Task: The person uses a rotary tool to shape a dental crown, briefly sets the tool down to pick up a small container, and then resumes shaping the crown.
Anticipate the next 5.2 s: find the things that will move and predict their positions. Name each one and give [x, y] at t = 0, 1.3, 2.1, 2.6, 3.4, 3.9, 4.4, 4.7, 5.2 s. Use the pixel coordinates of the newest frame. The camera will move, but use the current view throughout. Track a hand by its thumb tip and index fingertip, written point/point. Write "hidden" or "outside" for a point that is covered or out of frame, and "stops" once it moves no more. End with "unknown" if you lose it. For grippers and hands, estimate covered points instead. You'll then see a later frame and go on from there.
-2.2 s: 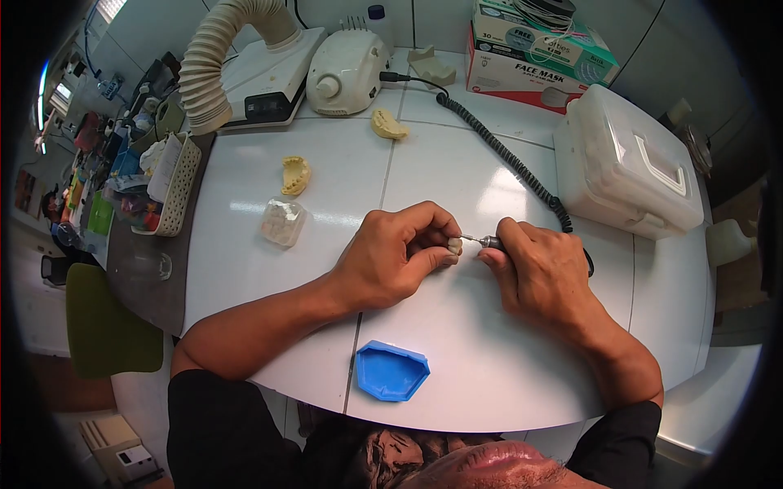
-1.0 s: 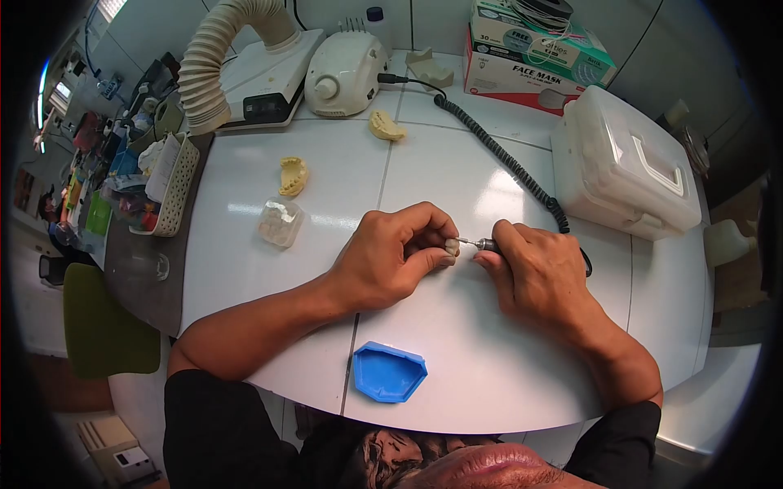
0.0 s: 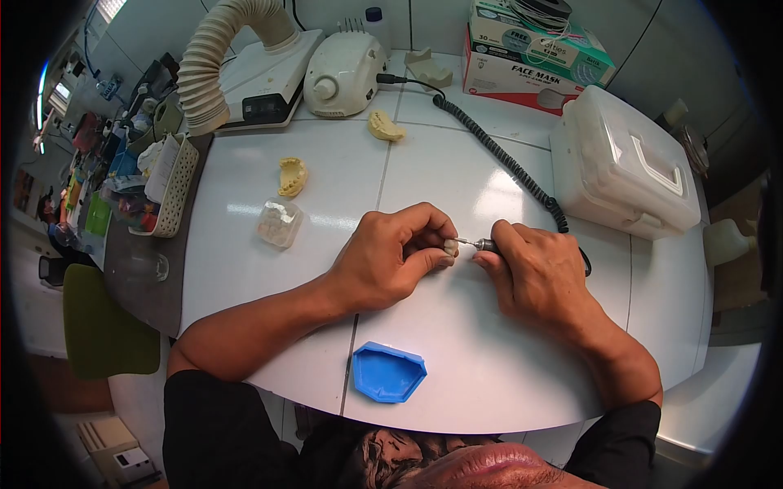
small ivory dental crown: [451, 247] [448, 228] stops
left hand: [443, 256]/[446, 241] [447, 243]/[446, 222] stops
right hand: [475, 257]/[509, 257] [482, 242]/[512, 247] stops

